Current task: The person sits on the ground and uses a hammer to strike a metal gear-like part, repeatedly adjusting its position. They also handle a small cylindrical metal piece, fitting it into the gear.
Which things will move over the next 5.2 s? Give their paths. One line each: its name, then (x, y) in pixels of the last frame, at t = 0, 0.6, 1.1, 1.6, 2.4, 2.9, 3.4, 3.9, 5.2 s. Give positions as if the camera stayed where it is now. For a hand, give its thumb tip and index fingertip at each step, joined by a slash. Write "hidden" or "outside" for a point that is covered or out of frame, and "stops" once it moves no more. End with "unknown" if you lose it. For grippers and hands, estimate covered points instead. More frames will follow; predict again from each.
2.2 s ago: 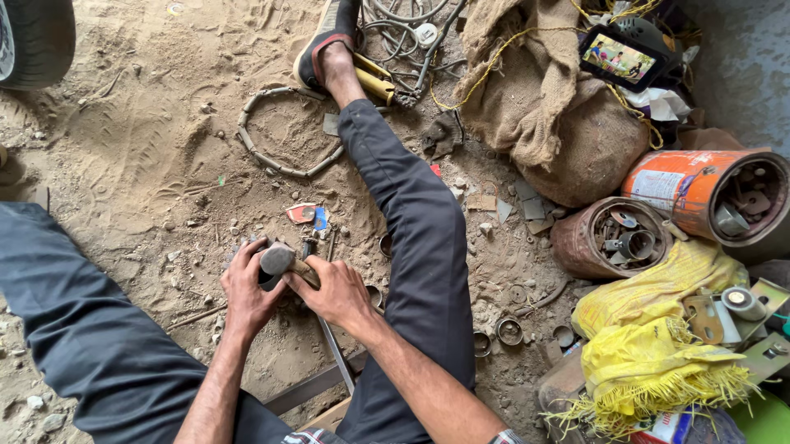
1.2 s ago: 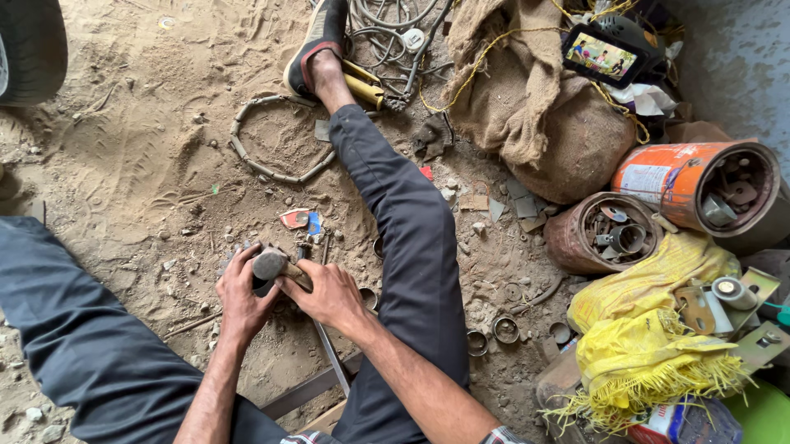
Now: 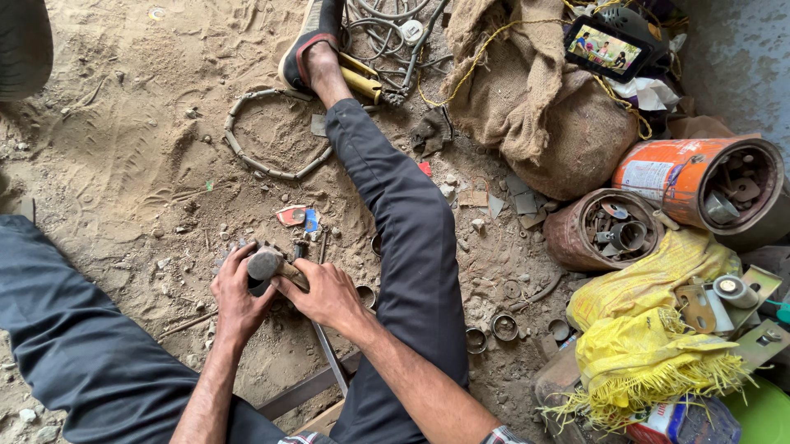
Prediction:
hammer with wooden handle: (275, 266) (275, 268) (272, 271) (272, 274) (267, 280) (275, 268) stops

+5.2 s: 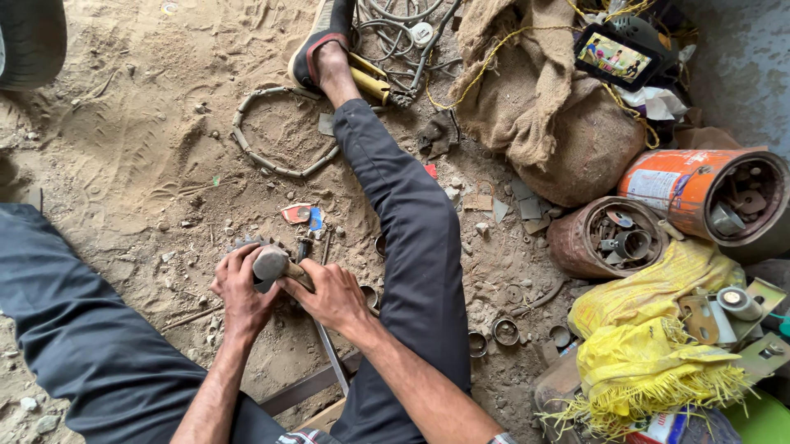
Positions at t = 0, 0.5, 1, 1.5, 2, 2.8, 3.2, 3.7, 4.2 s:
small cylindrical metal ring: (262, 282) (249, 276) (234, 269) (214, 251) (220, 261) (225, 271) (189, 267) (225, 268) (223, 257)
left hand: (285, 284)/(263, 249) (278, 279)/(259, 243) (253, 270)/(214, 245) (240, 262)/(204, 236) (248, 264)/(205, 242) (252, 264)/(220, 260) (211, 252)/(193, 255) (204, 255)/(226, 262) (225, 255)/(228, 253)
right hand: (279, 282)/(309, 286) (272, 292)/(292, 286) (283, 270)/(292, 262) (275, 280)/(298, 277) stops

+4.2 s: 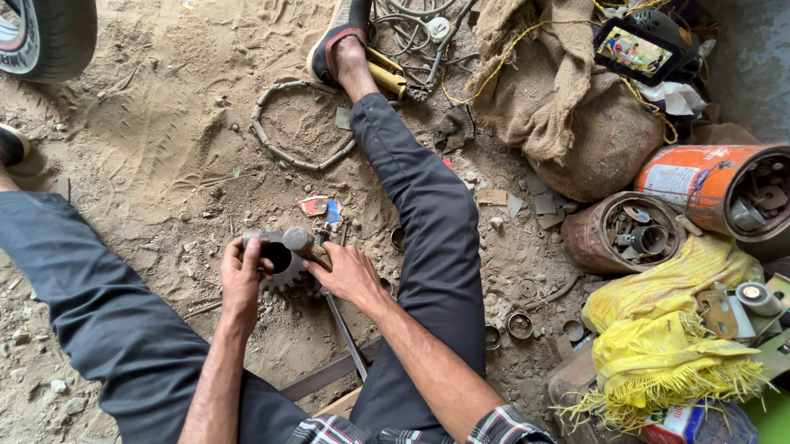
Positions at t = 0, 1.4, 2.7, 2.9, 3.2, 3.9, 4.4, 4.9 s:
left hand: (254, 242)/(256, 241) (280, 255)/(251, 226) (270, 253)/(234, 225) (272, 254)/(234, 226) (270, 253)/(240, 226) (268, 253)/(236, 227) (269, 255)/(235, 228) (262, 250)/(229, 228)

